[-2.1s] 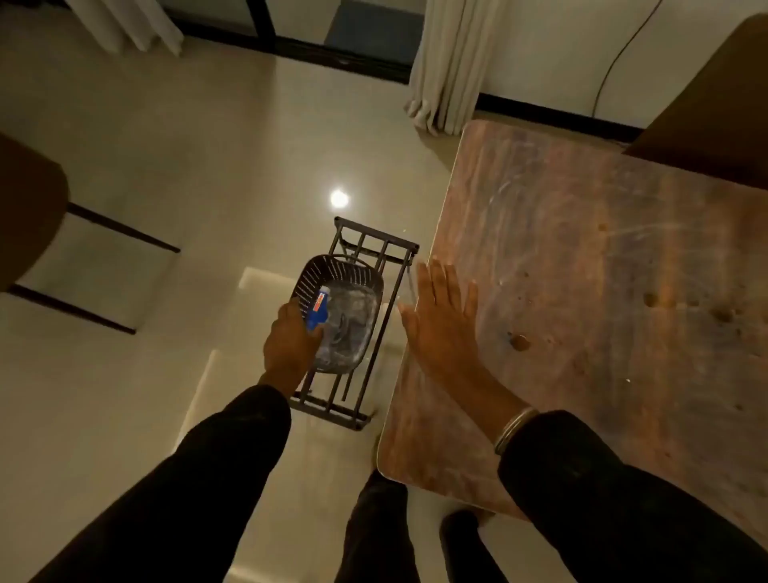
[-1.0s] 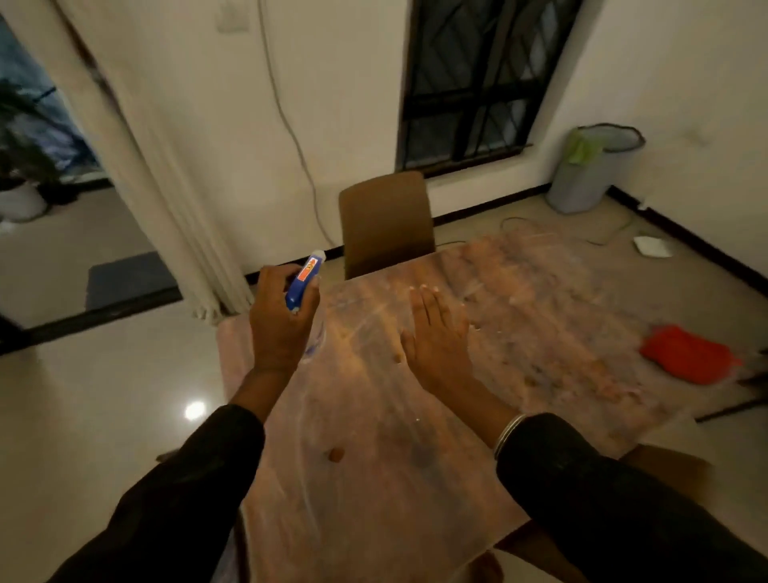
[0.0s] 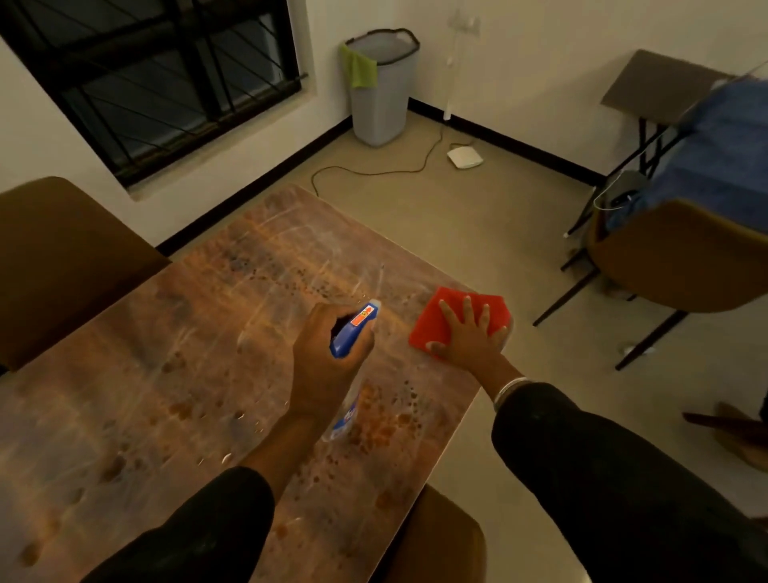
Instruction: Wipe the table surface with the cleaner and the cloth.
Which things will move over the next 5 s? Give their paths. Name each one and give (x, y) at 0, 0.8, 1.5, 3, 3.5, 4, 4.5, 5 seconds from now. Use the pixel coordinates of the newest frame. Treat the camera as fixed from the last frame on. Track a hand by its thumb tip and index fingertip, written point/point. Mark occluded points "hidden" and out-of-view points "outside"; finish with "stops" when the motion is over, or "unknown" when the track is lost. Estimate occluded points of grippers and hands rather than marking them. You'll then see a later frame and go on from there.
clear spray bottle with blue trigger head: (348, 370) (91, 448) outside outside outside outside outside outside
red cleaning cloth: (460, 322) (273, 339) outside outside outside outside outside outside
left hand: (370, 328)/(359, 311) (126, 414)/(106, 406) outside outside outside outside outside outside
right hand: (427, 343)/(444, 301) (273, 330)/(271, 329) outside outside outside outside outside outside

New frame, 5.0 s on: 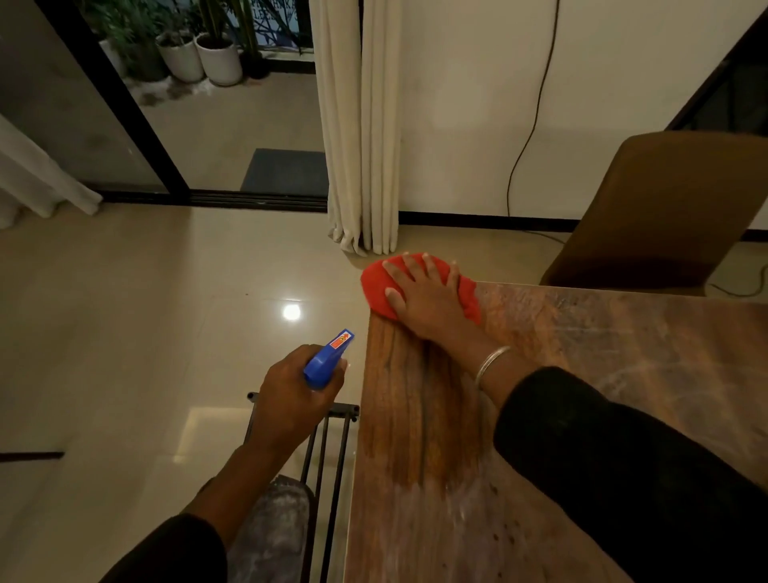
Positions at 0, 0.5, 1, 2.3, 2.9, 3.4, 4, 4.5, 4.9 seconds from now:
clear spray bottle with blue trigger head: (323, 367) (331, 354) (351, 370) (355, 475) (531, 381) (627, 394) (624, 351) (633, 337) (632, 365)
red cleaning cloth: (418, 288) (510, 297) (554, 306) (535, 466) (627, 440) outside (680, 359) (704, 323) (657, 302)
left hand: (344, 365)/(333, 361) (350, 358)/(342, 353) (373, 375)/(360, 369) (404, 401)/(386, 407) (599, 333)/(572, 332) (678, 339)/(669, 354) (671, 301)/(649, 311) (682, 292)/(662, 293) (683, 320)/(658, 325)
right hand: (389, 292)/(389, 262) (476, 292)/(481, 266) (526, 310)/(531, 279) (496, 482)/(495, 428) (593, 437)/(600, 397) outside (646, 352)/(652, 320) (675, 312)/(686, 288) (635, 305)/(628, 282)

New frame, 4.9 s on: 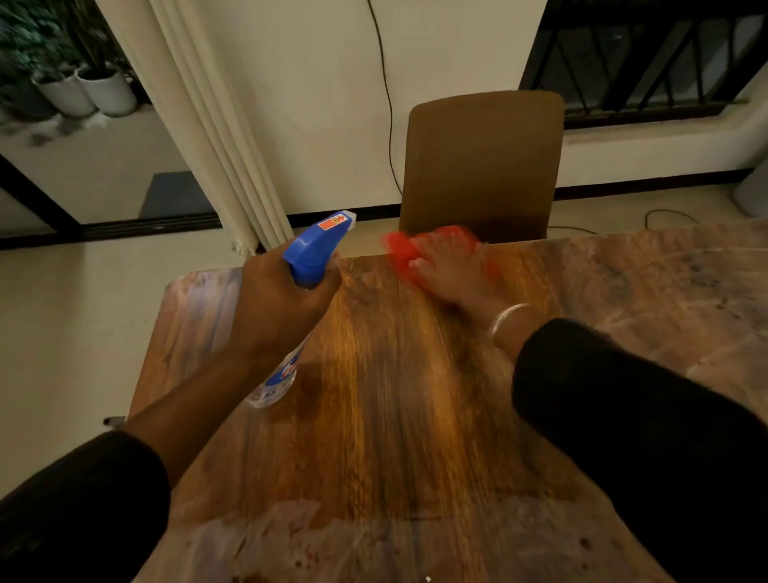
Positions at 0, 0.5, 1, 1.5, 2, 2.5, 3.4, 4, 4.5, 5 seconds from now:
clear spray bottle with blue trigger head: (294, 313) (355, 315) (466, 295) (503, 300) (622, 314) (748, 337) (735, 311) (728, 291) (733, 256) (730, 242)
red cleaning cloth: (439, 256) (473, 340) (571, 418) (554, 249) (622, 400) outside outside outside outside (748, 279)
left hand: (336, 262)/(322, 271) (400, 261)/(384, 280) (520, 245)/(510, 247) (556, 261)/(533, 263) (683, 276)/(676, 278) outside outside/(766, 278) outside outside/(767, 217) outside/(758, 200)
right hand: (415, 262)/(417, 242) (462, 350)/(449, 315) (556, 444)/(542, 396) (528, 254)/(530, 231) (611, 426)/(592, 385) outside (750, 383)/(747, 347) outside outside (732, 285)/(724, 259)

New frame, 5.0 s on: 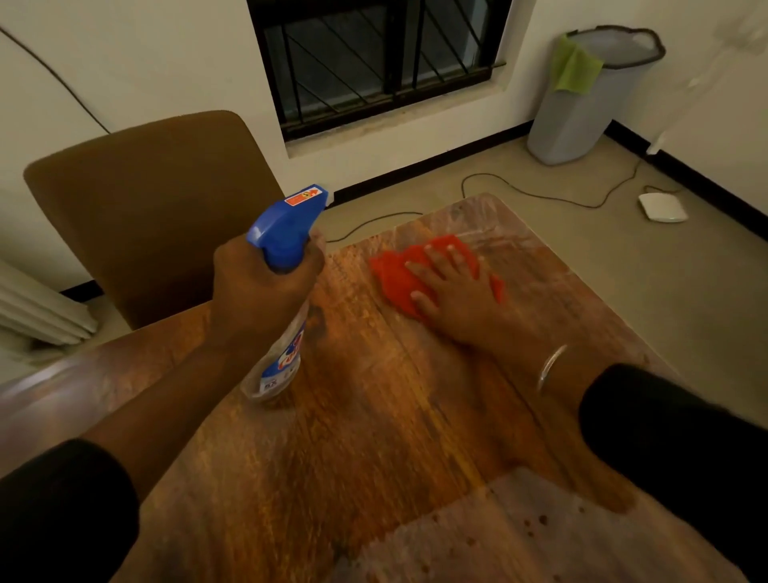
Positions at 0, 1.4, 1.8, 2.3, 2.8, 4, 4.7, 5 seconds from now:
clear spray bottle with blue trigger head: (282, 301) (310, 270) (307, 276) (324, 271) (334, 276) (260, 415) outside outside
red cleaning cloth: (434, 278) (402, 236) (379, 249) (482, 223) (515, 250) (420, 373) (391, 544) (645, 561)
left hand: (315, 236)/(303, 241) (333, 216)/(328, 220) (328, 228)/(319, 235) (348, 228)/(346, 235) (365, 227)/(360, 235) (303, 357)/(284, 383) (293, 572)/outside outside
right hand: (417, 290)/(416, 259) (380, 248)/(378, 218) (337, 285)/(335, 263) (458, 228)/(464, 207) (489, 248)/(499, 228) (389, 387)/(394, 350) (360, 576)/(357, 515) (623, 555)/(615, 510)

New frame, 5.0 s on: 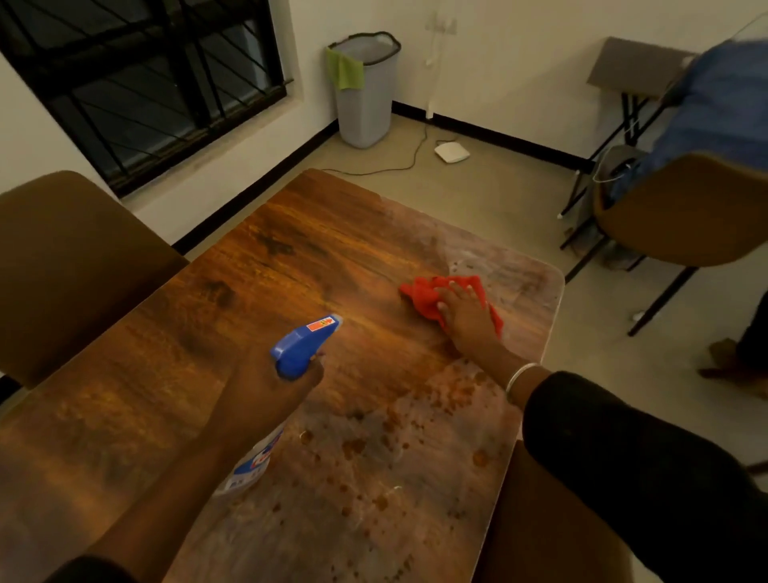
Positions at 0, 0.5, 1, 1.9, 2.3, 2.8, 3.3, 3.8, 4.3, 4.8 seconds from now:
clear spray bottle with blue trigger head: (274, 406) (379, 389) (386, 365) (382, 313) (389, 297) (419, 270) (424, 256) (410, 236) (384, 233) (356, 231)
red cleaning cloth: (454, 303) (537, 298) (537, 298) (487, 303) (492, 285) (516, 302) (523, 297) (460, 290) (410, 243) (371, 198)
left hand: (323, 361)/(304, 366) (422, 363)/(423, 353) (428, 333)/(406, 346) (414, 279)/(402, 292) (417, 261)/(405, 272) (444, 236)/(428, 246) (447, 227)/(428, 237) (426, 209)/(423, 212) (407, 208)/(391, 216) (380, 204)/(364, 216)
right hand: (442, 304)/(436, 291) (532, 293)/(525, 289) (529, 290)/(523, 287) (463, 316)/(460, 293) (478, 294)/(474, 273) (505, 316)/(495, 292) (512, 308)/(502, 285) (449, 307)/(435, 285) (389, 253)/(385, 233) (354, 206)/(353, 189)

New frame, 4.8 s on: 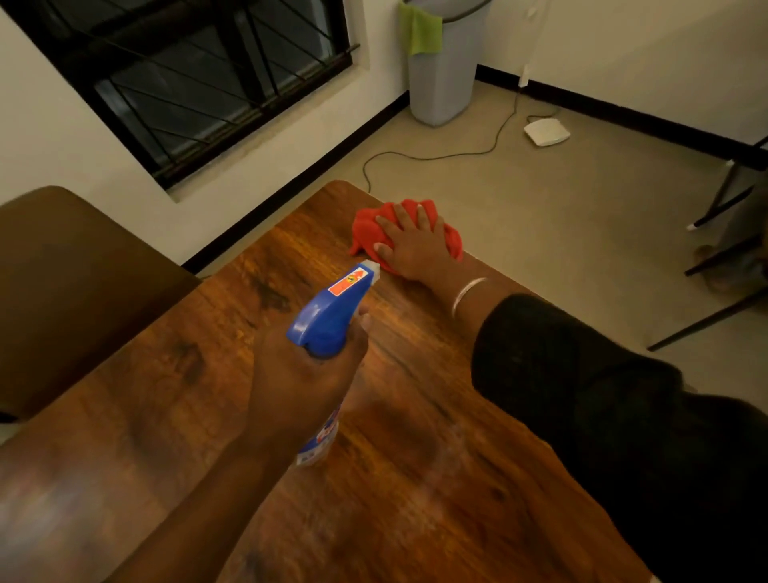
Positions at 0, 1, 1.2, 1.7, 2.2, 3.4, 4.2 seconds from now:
clear spray bottle with blue trigger head: (320, 367) (331, 363) (340, 381) (387, 490) (350, 557) outside outside
red cleaning cloth: (406, 233) (495, 399) (518, 400) (636, 437) (568, 562) outside outside
left hand: (369, 320)/(346, 328) (372, 305)/(358, 324) (392, 333)/(361, 347) (466, 445)/(425, 448) (424, 503)/(395, 494) outside outside
right hand: (378, 246)/(383, 217) (469, 432)/(459, 382) (493, 425)/(480, 376) (605, 442)/(605, 394) outside/(515, 535) outside outside

